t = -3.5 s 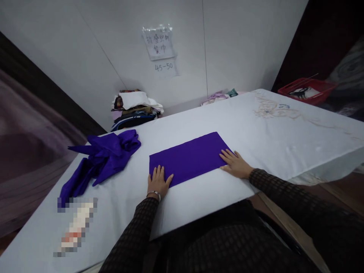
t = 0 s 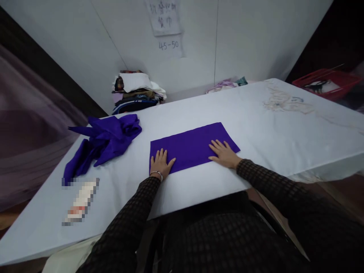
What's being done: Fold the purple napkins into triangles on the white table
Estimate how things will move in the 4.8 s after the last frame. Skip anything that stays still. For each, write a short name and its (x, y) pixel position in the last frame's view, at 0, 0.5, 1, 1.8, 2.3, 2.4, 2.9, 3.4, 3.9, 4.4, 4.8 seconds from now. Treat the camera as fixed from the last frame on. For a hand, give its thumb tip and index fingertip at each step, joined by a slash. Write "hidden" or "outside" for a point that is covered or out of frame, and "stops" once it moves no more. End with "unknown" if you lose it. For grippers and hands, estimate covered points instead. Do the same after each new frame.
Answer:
purple napkin: (192, 146) (192, 146) (192, 146) (192, 146) (194, 147) (193, 147) (191, 144) (202, 140) (208, 140) (211, 140) (212, 140)
left hand: (174, 159)/(166, 151) (179, 158)/(174, 150) (176, 166)/(170, 158) (151, 175)/(147, 169) (152, 177)/(148, 168) (152, 176)/(149, 168) (159, 160)/(155, 151) (181, 154)/(179, 145) (202, 165)/(200, 152) (200, 164)/(201, 154) (203, 160)/(199, 150)
right hand: (209, 158)/(208, 145) (218, 157)/(218, 143) (224, 168)/(221, 153) (232, 166)/(229, 156) (203, 176)/(197, 166) (195, 176)/(189, 167) (156, 170)/(159, 152) (194, 138)/(192, 137) (225, 135)/(223, 134) (231, 141)/(230, 141) (224, 123)/(221, 119)

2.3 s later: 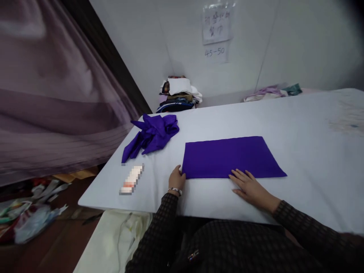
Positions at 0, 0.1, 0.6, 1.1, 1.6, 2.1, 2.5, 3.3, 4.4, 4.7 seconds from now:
purple napkin: (230, 158) (230, 158) (229, 155) (240, 152) (245, 153) (248, 153) (250, 154) (247, 152) (246, 157) (247, 157)
left hand: (183, 174)/(180, 165) (184, 174)/(181, 166) (194, 162)/(191, 152) (217, 162)/(215, 152) (234, 177)/(233, 163) (231, 175)/(234, 165) (236, 172)/(233, 161) (242, 176)/(252, 171) (221, 138)/(221, 139) (222, 138)/(223, 138)
right hand: (234, 189)/(227, 176) (225, 187)/(219, 175) (190, 170)/(194, 154) (232, 149)/(229, 147) (269, 153)/(267, 150) (275, 160)/(272, 160) (270, 139)/(267, 134) (265, 149)/(261, 147) (275, 163)/(274, 153) (278, 168)/(274, 158)

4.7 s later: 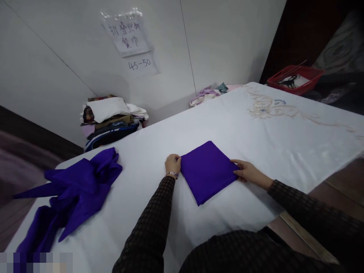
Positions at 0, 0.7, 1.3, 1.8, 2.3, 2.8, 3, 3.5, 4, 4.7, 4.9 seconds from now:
purple napkin: (208, 171) (208, 171) (207, 169) (208, 171) (207, 172) (207, 173) (202, 181) (201, 189) stops
left hand: (179, 158)/(180, 158) (181, 161)/(179, 157) (193, 186)/(185, 174) (199, 200)/(199, 198) (195, 205)/(198, 205) (194, 203)/(194, 202) (177, 205)/(179, 203) (193, 204)/(186, 192) (196, 202)/(187, 188) stops
right hand: (234, 172)/(229, 161) (236, 171)/(233, 161) (239, 170)/(234, 163) (236, 169)/(233, 163) (236, 175)/(232, 168) (238, 179)/(232, 170) (230, 196)/(222, 184) (205, 189)/(201, 179) (178, 174)/(174, 163) (171, 193)/(165, 182) (169, 181)/(164, 171)

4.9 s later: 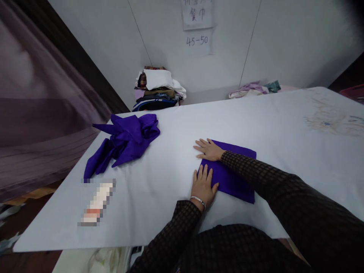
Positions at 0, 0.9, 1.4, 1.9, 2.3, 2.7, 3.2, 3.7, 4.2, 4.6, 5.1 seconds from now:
purple napkin: (230, 170) (230, 170) (230, 167) (207, 165) stops
left hand: (217, 183)/(212, 169) (212, 178)/(211, 165) (200, 165)/(198, 160) (180, 160)/(179, 158) (185, 190)/(187, 180) (190, 192)/(195, 183) (192, 186)/(194, 184) (195, 190)/(195, 187) stops
right hand: (197, 157)/(194, 147) (248, 144)/(246, 140) (249, 154)/(248, 151) (245, 167)/(242, 165) (245, 170)/(241, 166) (245, 170)/(241, 166) (239, 177)/(235, 169) (218, 187)/(212, 181) (224, 179)/(219, 178) (225, 176)/(222, 178) (227, 177)/(224, 179)

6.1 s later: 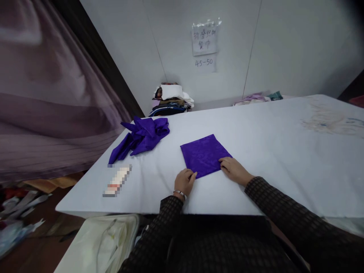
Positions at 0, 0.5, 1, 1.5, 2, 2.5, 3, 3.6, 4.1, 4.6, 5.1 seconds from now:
left hand: (195, 172)/(195, 176) (204, 165)/(199, 156) (204, 166)/(199, 156) (205, 166)/(200, 157) (205, 151)/(197, 145) (202, 150)/(193, 145) (200, 152)/(193, 144) (201, 148)/(194, 145) (203, 142)/(196, 139) (184, 145)/(181, 143) (184, 146)/(183, 143)
right hand: (222, 167)/(220, 169) (225, 165)/(222, 164) (221, 161)/(217, 156) (205, 156)/(206, 147) (213, 152)/(214, 144) (209, 151)/(211, 143) (191, 149)/(192, 143) (203, 143)/(206, 137) (205, 143)/(207, 137) (204, 142)/(206, 138) (192, 141)/(196, 138)

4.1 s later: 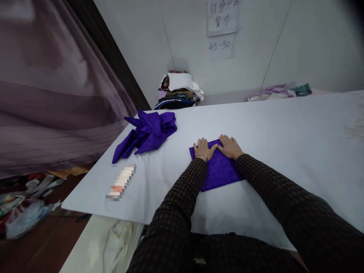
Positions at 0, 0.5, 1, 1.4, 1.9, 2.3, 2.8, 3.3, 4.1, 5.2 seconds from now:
left hand: (215, 144)/(206, 140) (193, 146)/(189, 142) (193, 147)/(192, 143) (193, 147)/(191, 143) (197, 145)/(193, 140) (221, 145)/(215, 139) (201, 152)/(193, 145) (200, 152)/(193, 144) (201, 151)/(193, 145) (204, 155)/(193, 148)
right hand: (217, 145)/(219, 138) (216, 144)/(218, 139) (202, 142)/(206, 139) (212, 140)/(213, 136) (220, 138)/(219, 134) (220, 138)/(220, 135) (220, 138)/(220, 135) (196, 146)/(196, 143) (223, 137)/(221, 137) (222, 137)/(222, 137)

